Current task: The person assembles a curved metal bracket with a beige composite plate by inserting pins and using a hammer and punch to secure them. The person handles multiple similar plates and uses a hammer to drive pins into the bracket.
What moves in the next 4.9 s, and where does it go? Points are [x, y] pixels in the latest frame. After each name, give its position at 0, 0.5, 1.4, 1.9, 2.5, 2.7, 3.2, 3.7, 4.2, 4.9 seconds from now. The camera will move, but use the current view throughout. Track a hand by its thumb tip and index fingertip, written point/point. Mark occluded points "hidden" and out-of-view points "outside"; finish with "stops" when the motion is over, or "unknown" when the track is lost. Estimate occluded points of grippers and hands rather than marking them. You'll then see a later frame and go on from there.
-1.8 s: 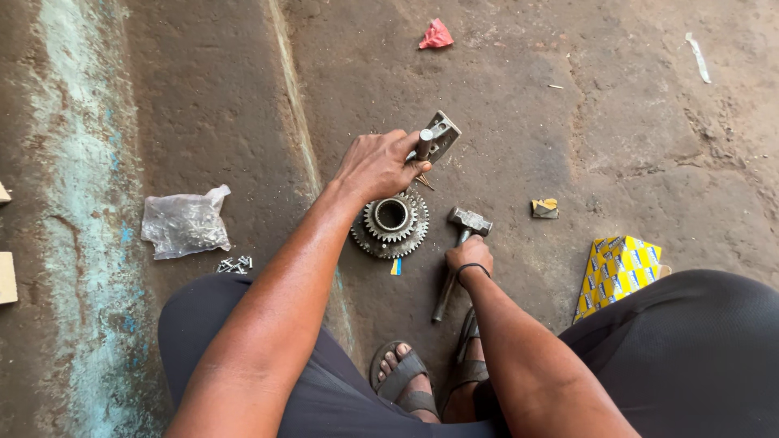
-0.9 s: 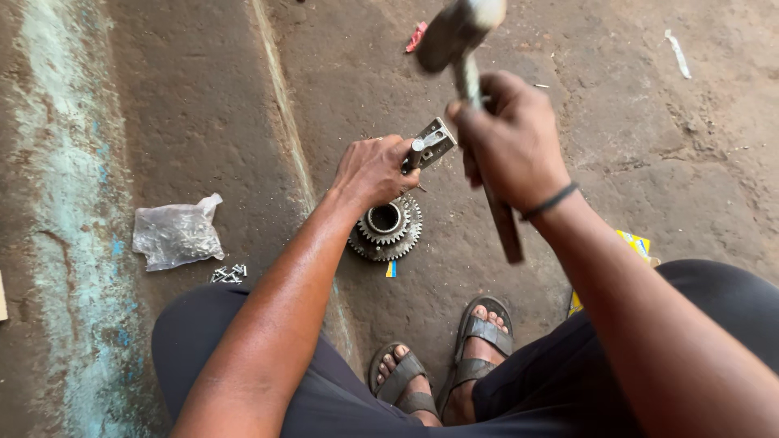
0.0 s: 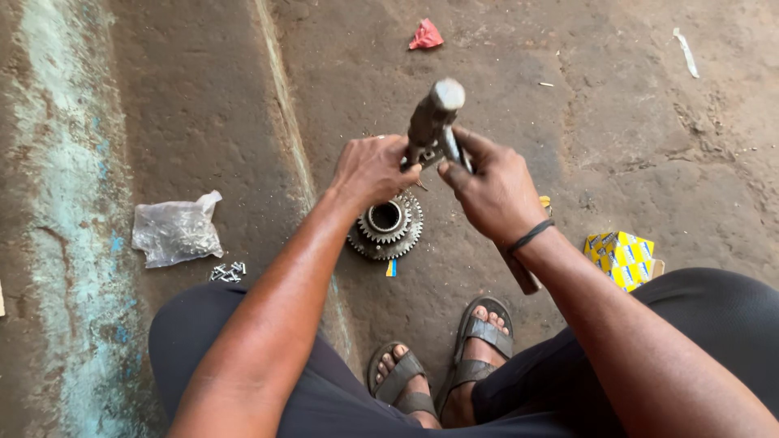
small steel sledgehammer: [453, 148] [457, 135] [539, 19] [464, 110] [444, 131] [526, 20] [465, 112] [455, 118] [542, 29] [466, 106]
steel rod punch: [409, 158] [407, 145] [416, 147] [414, 147] [413, 147] [415, 147] [405, 139] [410, 148] [413, 150] [404, 149]
left hand: [417, 168]/[407, 154] [417, 161]/[406, 140] [421, 161]/[406, 150] [422, 162]/[408, 145] [420, 162]/[407, 152] [420, 161]/[406, 151] [416, 155]/[401, 139] [417, 163]/[402, 149] [419, 164]/[403, 153] [414, 161]/[397, 152]
right hand: [446, 165]/[452, 126] [448, 150]/[454, 110] [500, 80]/[517, 23] [455, 129]/[465, 86] [439, 146]/[446, 99] [488, 82]/[512, 17] [455, 129]/[461, 88] [449, 141]/[457, 95] [498, 101]/[520, 41] [459, 128]/[470, 78]

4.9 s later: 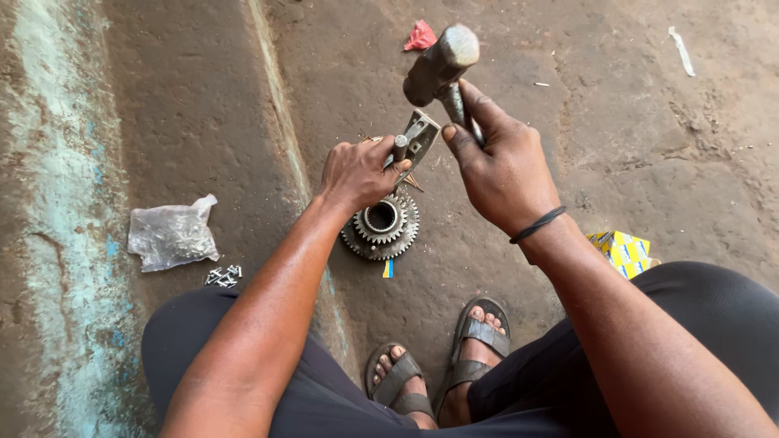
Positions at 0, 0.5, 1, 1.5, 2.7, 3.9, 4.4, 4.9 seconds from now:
small steel sledgehammer: [458, 109] [442, 125] [437, 131] [437, 155] [475, 198] [429, 243] stops
curved metal brake shoe with beige lining: [407, 151] [409, 151] [407, 153] [405, 155] [406, 153] [386, 115] [364, 153] [364, 145]
steel rod punch: [399, 151] [404, 153] [405, 155] [402, 159] [392, 159] [341, 128] [315, 152] [322, 141]
left hand: [410, 163]/[392, 154] [414, 167]/[396, 157] [416, 168]/[397, 156] [414, 166]/[402, 151] [400, 167]/[390, 157] [359, 110]/[374, 113] [333, 140]/[360, 136] [336, 130]/[366, 126]
right hand: [452, 131]/[462, 81] [436, 144]/[442, 94] [434, 152]/[442, 102] [434, 171]/[441, 127] [467, 195]/[475, 182] [332, 244]/[334, 235] [258, 282]/[250, 269] [253, 275]/[258, 268]

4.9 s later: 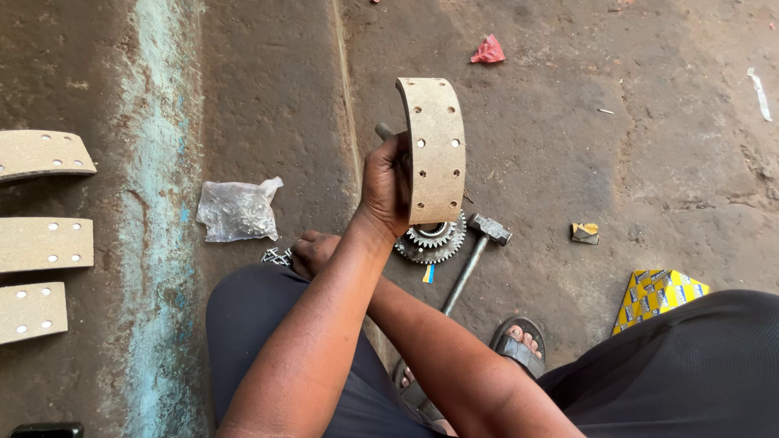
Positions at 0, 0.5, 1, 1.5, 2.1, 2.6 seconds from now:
curved metal brake shoe with beige lining: [432, 148] [421, 133] [435, 139] stops
steel rod punch: [392, 139] [379, 129] [392, 133] [391, 126] [390, 123] [395, 120]
left hand: [407, 130]/[437, 130] [395, 114]/[421, 112] [409, 120]/[441, 121] [412, 112]/[443, 113] [410, 109]/[441, 110] [416, 115]/[445, 120]
right hand: [299, 259]/[302, 253] [467, 155]/[463, 154] [470, 157]/[464, 154] [471, 156]/[470, 156] [471, 149]/[462, 144] [461, 159]/[453, 157]

